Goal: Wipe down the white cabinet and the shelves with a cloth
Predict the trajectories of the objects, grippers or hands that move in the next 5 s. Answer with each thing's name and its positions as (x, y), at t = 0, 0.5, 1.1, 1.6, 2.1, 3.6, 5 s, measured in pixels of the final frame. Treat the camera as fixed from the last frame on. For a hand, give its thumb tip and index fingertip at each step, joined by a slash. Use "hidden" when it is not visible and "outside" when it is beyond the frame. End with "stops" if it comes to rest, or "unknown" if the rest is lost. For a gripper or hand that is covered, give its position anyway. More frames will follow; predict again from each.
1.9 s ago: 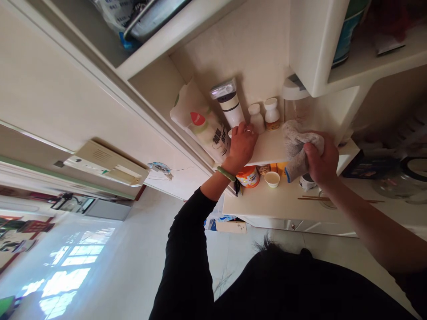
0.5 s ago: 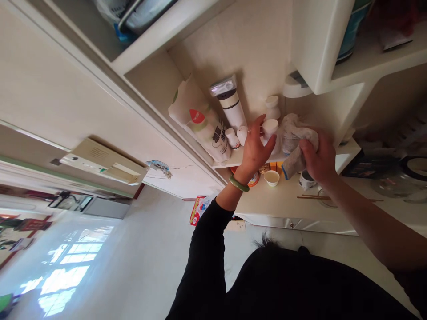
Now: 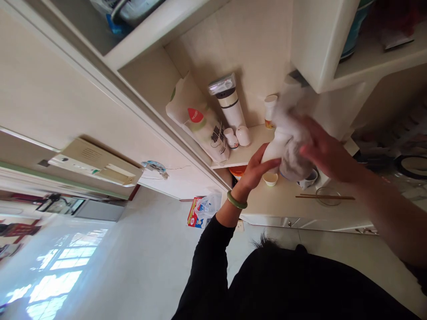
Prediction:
white cloth with blue trim: (292, 138) (285, 169) (294, 158) (290, 158) (287, 149) (295, 152) hidden
plain white pill bottle: (274, 152) (272, 183) (280, 173) (280, 173) (281, 165) (254, 105) (250, 104)
left hand: (282, 158)/(278, 148) (277, 183)/(279, 185) (284, 170)/(286, 176) (298, 178)/(284, 173) (293, 168)/(282, 169) (258, 96)/(250, 101) (258, 98)/(248, 94)
right hand: (295, 148)/(285, 128) (270, 166)/(274, 165) (285, 155)/(288, 153) (282, 156)/(285, 154) (283, 147)/(284, 144) (300, 146)/(293, 136) unknown

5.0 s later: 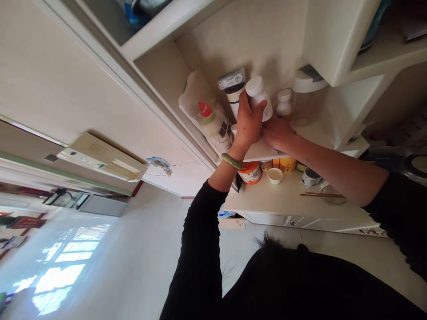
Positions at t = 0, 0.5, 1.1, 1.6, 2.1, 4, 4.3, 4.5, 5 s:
white cloth with blue trim: hidden (286, 136) (284, 135) (284, 133) (285, 134) hidden (305, 165) (298, 168) (299, 161)
plain white pill bottle: (260, 99) (268, 98) hidden hidden hidden (261, 114) stops
white pill bottle with yellow label: (284, 103) (284, 103) (284, 103) (284, 103) (284, 103) (277, 158) (284, 177) (286, 184) (287, 168)
left hand: (269, 93)/(257, 89) (275, 85)/(268, 84) (279, 79)/(271, 90) (288, 96)/(276, 103) (292, 89)/(274, 100) (291, 164)/(278, 152) (284, 175)/(293, 179) (282, 173)/(293, 189) (297, 173)/(288, 169)

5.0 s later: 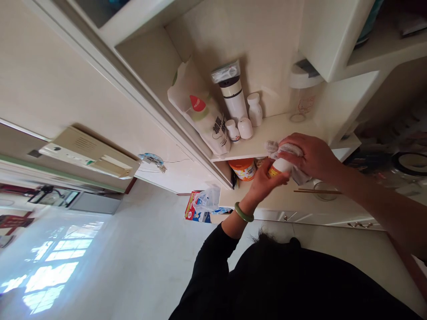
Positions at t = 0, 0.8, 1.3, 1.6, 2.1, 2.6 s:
white cloth with blue trim: (293, 158) (294, 145) (296, 150) (297, 154) (299, 145) (299, 144)
white pill bottle with yellow label: (281, 165) (286, 159) (283, 151) (280, 150) (288, 150) (283, 150)
left hand: (290, 170)/(282, 166) (284, 160)/(287, 166) (277, 157)/(273, 149) (276, 158)/(273, 148) (294, 163)/(287, 157) (285, 158)/(279, 157)
right hand: (277, 150)/(279, 150) (281, 148)/(289, 140) unknown

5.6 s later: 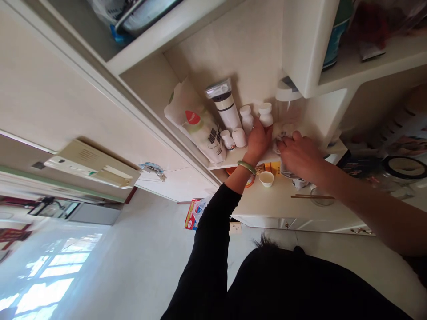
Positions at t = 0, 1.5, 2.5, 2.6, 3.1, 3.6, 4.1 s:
white cloth with blue trim: (283, 142) (286, 142) (290, 157) (279, 125) (283, 147) (321, 193) (267, 174)
clear jar with white and grey lid: (289, 104) (283, 107) (239, 131) (233, 138) (237, 156) (245, 186) (250, 196)
right hand: (284, 149)/(282, 150) (285, 152)/(281, 151) (279, 141)/(278, 135) (275, 139)/(275, 130) (269, 131)/(285, 138) (293, 175)/(303, 160) (256, 185)/(262, 160)

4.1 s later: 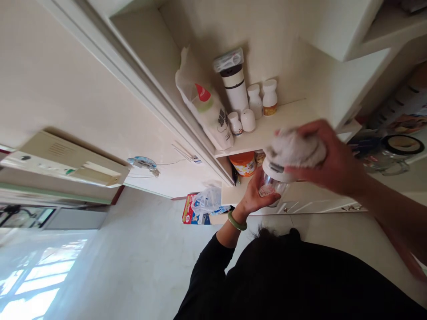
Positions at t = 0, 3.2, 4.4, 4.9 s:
white cloth with blue trim: (298, 149) (292, 148) (297, 112) (302, 115)
clear jar with white and grey lid: (276, 176) (270, 150) (255, 139) (270, 112)
left hand: (282, 201)/(272, 166) (262, 153)/(254, 134) (259, 144)/(245, 132) (286, 115)/(258, 96)
right hand: (284, 162)/(292, 134) (286, 158)/(280, 139) (280, 127)/(280, 121) unknown

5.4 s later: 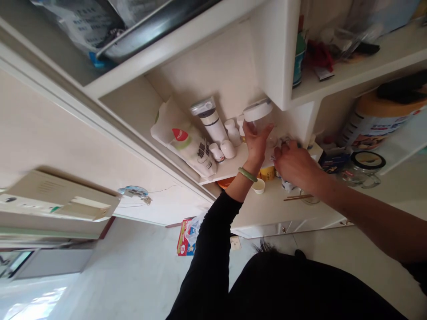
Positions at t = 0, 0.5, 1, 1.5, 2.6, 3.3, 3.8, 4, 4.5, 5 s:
white cloth with blue trim: (279, 146) (284, 149) (285, 151) (285, 151) (285, 152) (290, 166) (257, 164) (261, 164) (286, 162) (263, 174)
clear jar with white and grey lid: (261, 122) (269, 113) (268, 113) hidden (268, 116) stops
small rounded white container: (228, 149) (228, 149) (228, 149) (228, 149) (235, 148) (249, 162) (259, 180) (262, 180) (251, 177) hidden
left hand: (271, 114)/(248, 109) (281, 103)/(260, 103) (277, 118)/(258, 109) unknown

